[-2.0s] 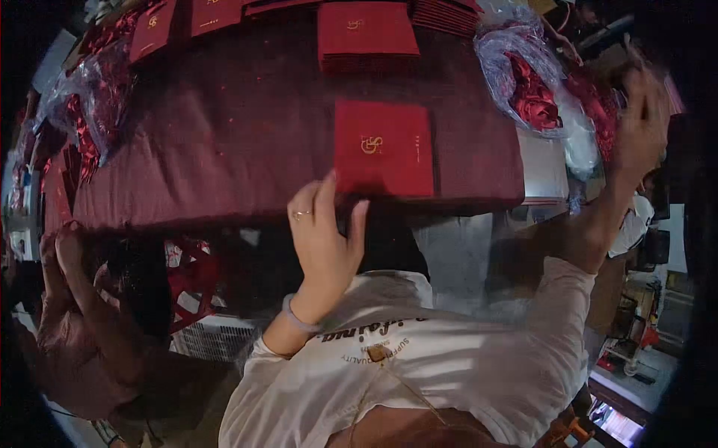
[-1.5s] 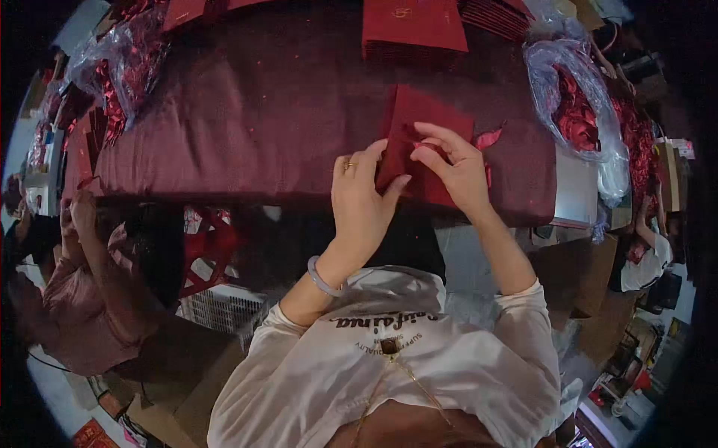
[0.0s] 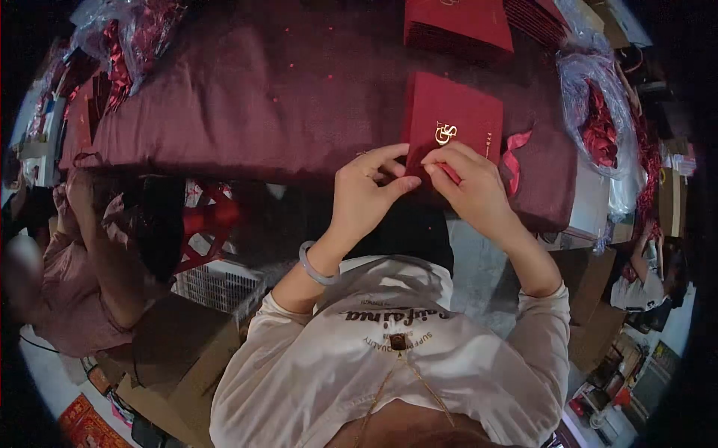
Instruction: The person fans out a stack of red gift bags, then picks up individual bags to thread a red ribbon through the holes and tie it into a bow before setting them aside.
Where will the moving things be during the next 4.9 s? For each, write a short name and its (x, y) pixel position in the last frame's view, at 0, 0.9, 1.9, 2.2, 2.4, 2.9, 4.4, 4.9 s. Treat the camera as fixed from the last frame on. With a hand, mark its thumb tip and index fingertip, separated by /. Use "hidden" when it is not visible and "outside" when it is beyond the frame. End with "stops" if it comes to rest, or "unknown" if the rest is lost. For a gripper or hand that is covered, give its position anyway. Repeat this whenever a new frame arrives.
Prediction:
red gift bag with gold logo: (453, 127) (448, 127) (442, 127) (443, 124) (445, 125) (449, 123) (436, 144) (434, 144)
red satin ribbon: (510, 164) (510, 173) (514, 158) (516, 153) (515, 153) (504, 167) (433, 169) (433, 173)
left hand: (413, 182)/(405, 147) (413, 182)/(403, 147) (405, 172)/(400, 149) (391, 165)/(396, 144) (387, 157)/(393, 147) (350, 163)/(345, 161) (403, 133)/(386, 112) (402, 136)/(387, 115)
right hand: (432, 169)/(431, 162) (428, 172)/(430, 158) (424, 153)/(423, 146) (423, 157)/(423, 149) (422, 164)/(422, 149) (418, 170)/(419, 146) (423, 118)/(425, 108) (420, 123)/(419, 112)

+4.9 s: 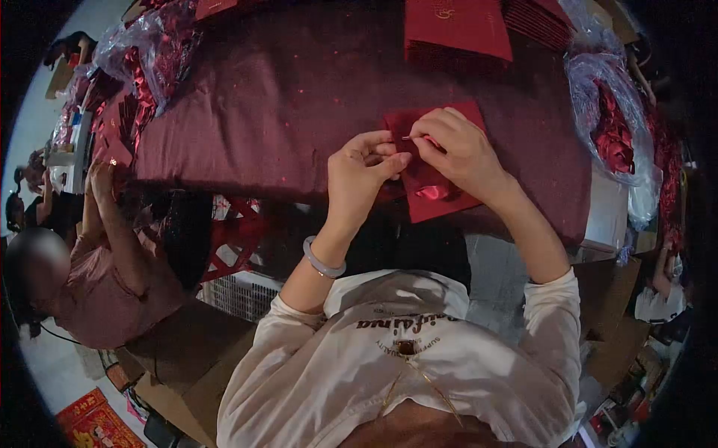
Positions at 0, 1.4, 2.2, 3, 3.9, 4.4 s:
red satin ribbon: (435, 192) (423, 169) (400, 163) (406, 167) (346, 119) (346, 119)
bunch of red satin ribbons: (613, 137) (613, 137) (613, 137) (613, 137) (605, 130) (590, 128)
left hand: (405, 156)/(392, 136) (327, 147)/(322, 142) (341, 233)/(348, 236) (421, 231)/(417, 194) (420, 168)/(415, 134) (418, 166)/(411, 138)
right hand: (422, 143)/(419, 132) (446, 116)/(419, 116) (421, 135)/(418, 130) (428, 181)/(412, 163) (597, 142)/(620, 135) (605, 124)/(621, 127)

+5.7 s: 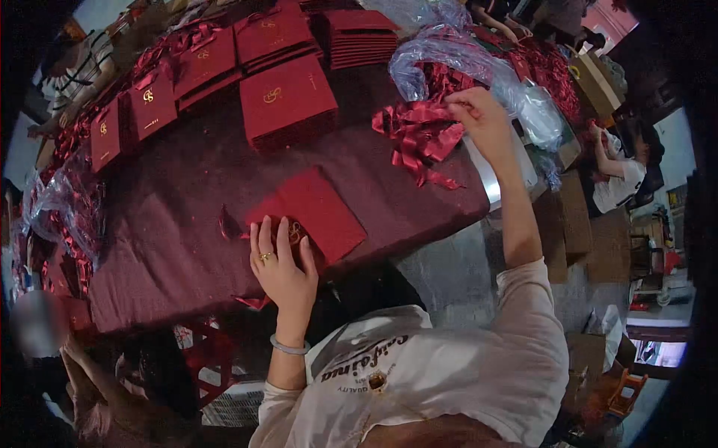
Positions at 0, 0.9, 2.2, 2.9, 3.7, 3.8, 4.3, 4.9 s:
red gift bag with gold logo: (305, 222) (290, 237) (292, 222) (297, 221) (299, 229) (301, 229) (294, 235) (294, 237)
red satin ribbon: hidden (322, 186) (323, 188) (327, 193) (338, 182) (338, 179) (336, 180) (307, 249)
left hand: (301, 239)/(284, 220) (293, 282)/(269, 269) (300, 274)/(276, 255) (301, 273)/(280, 255) (276, 270)/(275, 262) (277, 270)/(275, 261) (269, 277)/(268, 276) (265, 321)/(263, 316)
right hand: (450, 108)/(449, 99) (288, 245)/(282, 238) (293, 255)/(288, 247) (289, 258)/(288, 249) (302, 254)/(291, 245) (307, 262)/(292, 248) (310, 266)/(286, 251) (306, 269)/(285, 245)

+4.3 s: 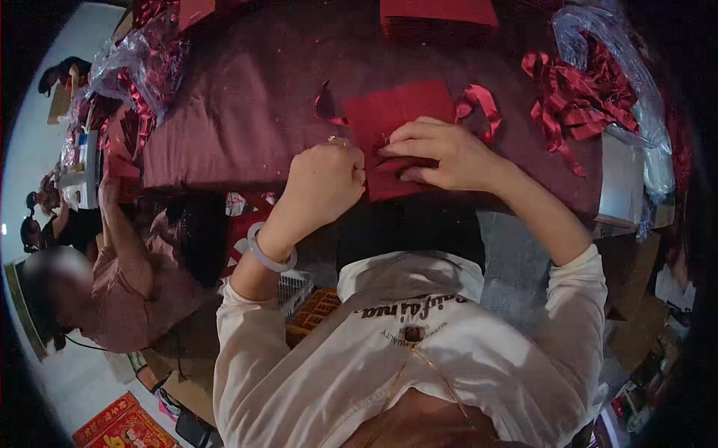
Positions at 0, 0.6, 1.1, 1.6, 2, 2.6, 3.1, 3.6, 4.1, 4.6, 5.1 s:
red gift bag with gold logo: (404, 137) (402, 139) (402, 141) (395, 141) (408, 141) (400, 139) (401, 145) (406, 149) stops
red satin ribbon: (473, 99) (411, 158) (409, 160) (392, 165) (462, 156) (429, 154) (407, 167) (396, 176) (414, 168) (410, 167) (375, 156)
left hand: (356, 172)/(354, 171) (330, 218)/(330, 211) (330, 213)/(331, 213) (310, 199)/(303, 194) (377, 146)/(347, 126) (364, 141)/(354, 117) (365, 150)/(356, 121) (371, 158)/(356, 126) (354, 153)/(350, 127) (339, 142)/(341, 134) (263, 143)/(258, 141)
right hand: (407, 178)/(388, 151) (401, 179)/(388, 144) (402, 183)/(388, 150) (411, 170)/(396, 143) (496, 151)/(494, 142) (420, 61)/(403, 64) (369, 120)/(369, 111) (368, 137)/(364, 125) (373, 127)/(371, 120) (373, 121)/(359, 113) (370, 124)/(361, 121)

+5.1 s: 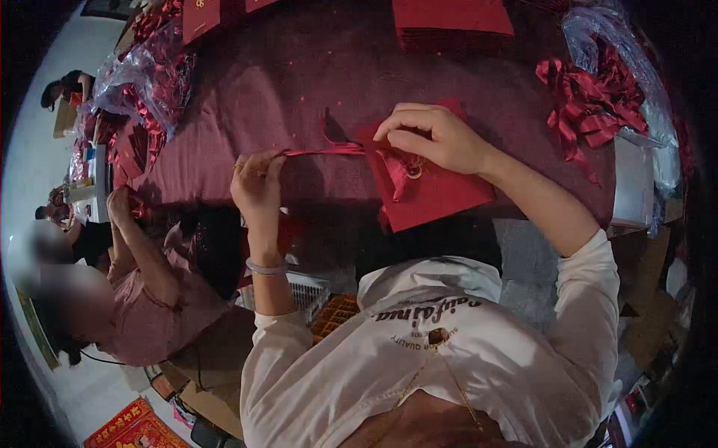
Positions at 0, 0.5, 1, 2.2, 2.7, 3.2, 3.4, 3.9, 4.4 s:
red gift bag with gold logo: (426, 168) (427, 170) (428, 170) (357, 94) (353, 86) (350, 91) (350, 106) (284, 50) (336, 43)
red gift bag with gold logo: (451, 12) (451, 12) (451, 12) (446, 3) (537, 7) (469, 149) (467, 152) (465, 159) (465, 159)
red satin ribbon: (395, 170) (392, 169) (387, 176) (295, 120) (295, 120) (295, 120) (295, 120) (213, 38) outside
left hand: (281, 160)/(275, 158) (384, 225)/(375, 205) (379, 233)/(374, 215) (350, 160)/(360, 132) (332, 142)/(345, 118) (326, 149)/(335, 126) (340, 155)/(337, 130) (235, 151)/(213, 142) (363, 84)/(336, 45)
right hand: (392, 141)/(382, 138) (392, 127)/(385, 131) (391, 127)/(384, 129) (491, 44)/(474, 19) (623, 77)/(621, 56) (499, 211)/(493, 198) (489, 194)/(485, 174) (315, 36)/(332, 38) (407, 118)/(398, 103)

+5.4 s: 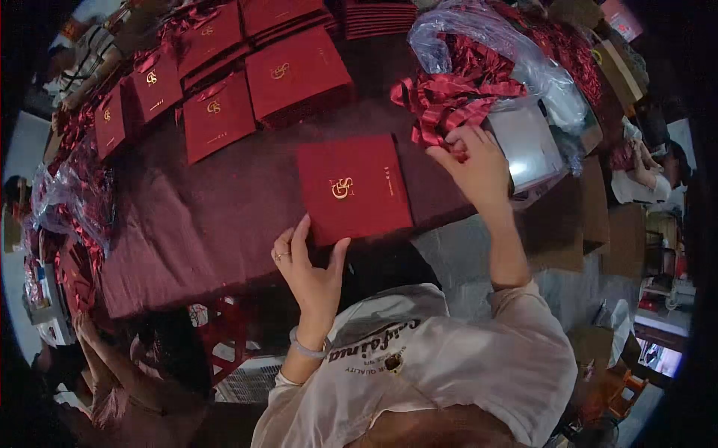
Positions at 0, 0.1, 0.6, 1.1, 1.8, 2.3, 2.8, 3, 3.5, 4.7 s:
red gift bag with gold logo: (353, 188) (346, 188) (268, 207) (290, 201) (275, 218) (277, 212) (278, 209) (268, 214) (269, 222) (283, 213)
red satin ribbon: (432, 134) (425, 133) (397, 161) (398, 157) (356, 183) (353, 181) (344, 179) (340, 178) (349, 170) (365, 161)
left hand: (345, 240)/(306, 221) (348, 243)/(312, 232) (287, 253)/(244, 244) (283, 239)/(242, 222) (290, 257)/(265, 228) (290, 253)/(265, 230) (290, 255)/(267, 233) (285, 255)/(264, 236) (272, 259)/(261, 235) (250, 251)/(252, 244)
right hand: (437, 148)/(454, 147) (419, 150)/(434, 145) (406, 182)/(406, 163) (327, 196)/(324, 188) (289, 239)/(283, 231) (290, 242)/(281, 237) (290, 253)/(276, 241) (278, 252)/(274, 245) (283, 240)/(279, 232) (286, 249)/(268, 212)

